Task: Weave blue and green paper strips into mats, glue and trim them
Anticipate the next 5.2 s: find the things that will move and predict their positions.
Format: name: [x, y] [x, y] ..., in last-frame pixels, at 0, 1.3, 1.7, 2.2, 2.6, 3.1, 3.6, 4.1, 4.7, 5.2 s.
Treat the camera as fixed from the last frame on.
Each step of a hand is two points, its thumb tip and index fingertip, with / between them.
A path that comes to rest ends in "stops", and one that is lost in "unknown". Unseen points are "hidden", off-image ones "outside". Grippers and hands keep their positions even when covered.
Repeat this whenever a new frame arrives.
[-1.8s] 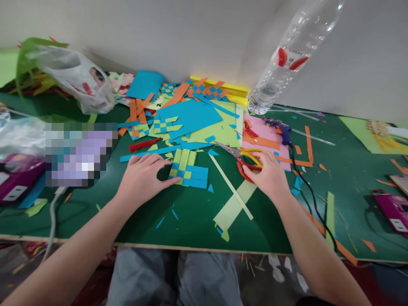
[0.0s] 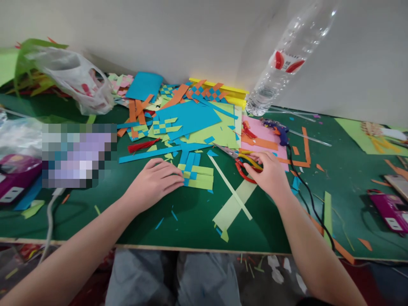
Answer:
left hand: [181, 181]/[182, 183] [182, 183]/[193, 179] [181, 182]/[193, 179] [185, 183]/[196, 181] [202, 187]/[206, 179] [200, 184]/[205, 178] [196, 179]/[205, 177] [185, 176]/[188, 176] [178, 175]/[177, 178] [177, 171]/[177, 175]
right hand: [246, 164]/[249, 156] [250, 163]/[247, 157] [250, 163]/[248, 156] [252, 161]/[250, 155] [254, 159]/[252, 155] [255, 160]/[251, 155] [254, 159]/[252, 154] [268, 153]/[265, 149] [290, 136]/[296, 134] [285, 131]/[290, 135]

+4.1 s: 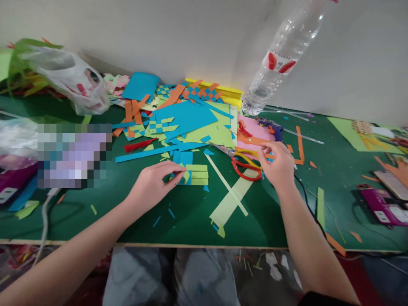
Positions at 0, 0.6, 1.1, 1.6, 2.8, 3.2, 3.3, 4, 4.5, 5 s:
purple hot glue gun: [273, 128] [273, 128] [274, 126] [285, 118] [213, 153] [211, 154] [211, 155] [211, 156] [212, 156] [217, 155]
left hand: [182, 174]/[184, 174] [174, 173]/[173, 177] [174, 169]/[174, 173] stops
right hand: [262, 151]/[259, 147] [284, 134]/[289, 133] [279, 130]/[284, 134] [292, 123]/[294, 126] [226, 165]/[227, 152] [225, 166]/[225, 154] [225, 166]/[225, 154] [226, 166]/[225, 153] [228, 166]/[227, 154] [229, 166]/[230, 152]

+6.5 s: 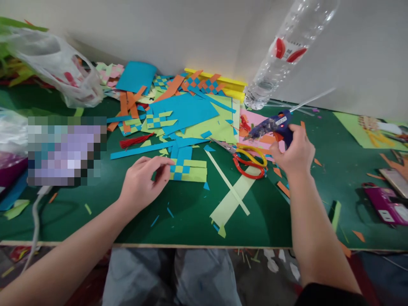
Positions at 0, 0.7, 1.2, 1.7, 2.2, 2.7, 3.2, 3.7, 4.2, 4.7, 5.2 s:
red and yellow scissors: [237, 151] [237, 151] [237, 151] [236, 150] [239, 147] [231, 153] [221, 168] [220, 168] [224, 168] [227, 164] [219, 169]
left hand: [168, 167]/[173, 165] [170, 168]/[176, 168] [169, 166]/[174, 164] [170, 167]/[174, 166] [175, 176]/[175, 175] [175, 174]/[175, 173] [176, 177]/[176, 175] stops
right hand: [273, 143]/[286, 127] [270, 127]/[285, 125] [249, 149]/[250, 147] [246, 163]/[247, 154] [254, 160]/[252, 146] [247, 161]/[242, 147] [238, 162]/[229, 157] [238, 162]/[228, 157] [242, 162]/[232, 157] [249, 160]/[234, 155] [239, 163]/[227, 159]

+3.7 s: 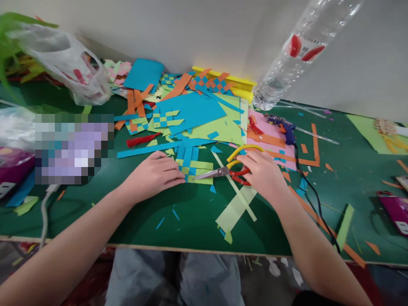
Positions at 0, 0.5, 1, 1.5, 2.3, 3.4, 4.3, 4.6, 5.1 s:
red and yellow scissors: [228, 171] [232, 171] [236, 167] [227, 172] [237, 170] [234, 169] [232, 172] [238, 171] [249, 150]
right hand: [246, 165]/[236, 159] [250, 165]/[239, 160] [258, 164]/[243, 157] [248, 166]/[235, 161] [263, 167]/[245, 161] [256, 166]/[242, 160] [252, 168]/[240, 162] [260, 168]/[244, 163] [258, 157]/[255, 147]

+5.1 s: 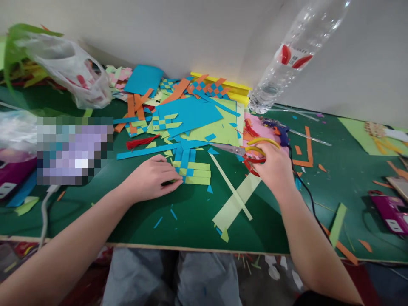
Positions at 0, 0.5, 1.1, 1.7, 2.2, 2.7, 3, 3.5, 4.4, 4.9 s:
left hand: [181, 180]/[179, 182] [179, 182]/[178, 187] [181, 179]/[183, 169] [181, 180]/[183, 169] [182, 179]/[181, 163] [183, 190]/[180, 168] [184, 189]/[180, 168] [183, 185]/[185, 174] [182, 180]/[186, 175] [182, 180]/[183, 176]
right hand: [253, 158]/[250, 148] [251, 165]/[247, 151] [251, 165]/[246, 149] [221, 176]/[217, 162] [203, 197]/[204, 170] [204, 193]/[205, 170] [204, 193]/[205, 171] [204, 193]/[205, 171] [204, 193]/[204, 178] [199, 210]/[191, 175]

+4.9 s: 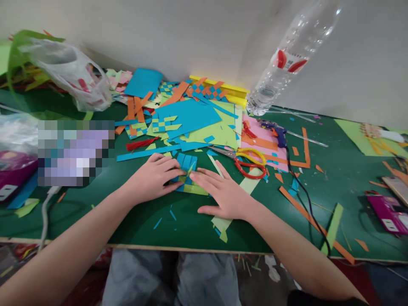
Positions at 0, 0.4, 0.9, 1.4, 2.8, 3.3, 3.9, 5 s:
purple hot glue gun: [277, 131] [277, 131] [277, 131] [277, 131] [243, 139] [221, 152] stops
left hand: [181, 181]/[182, 177] [176, 172]/[184, 167] [174, 174]/[189, 170] [173, 172]/[183, 171] [173, 172]/[180, 171] stops
right hand: [198, 210]/[190, 176] [197, 213]/[190, 176] [197, 216]/[189, 178] [272, 138]/[278, 128] [243, 151]/[255, 137] [230, 165]/[232, 149] [229, 167]/[228, 150] [232, 165]/[231, 150]

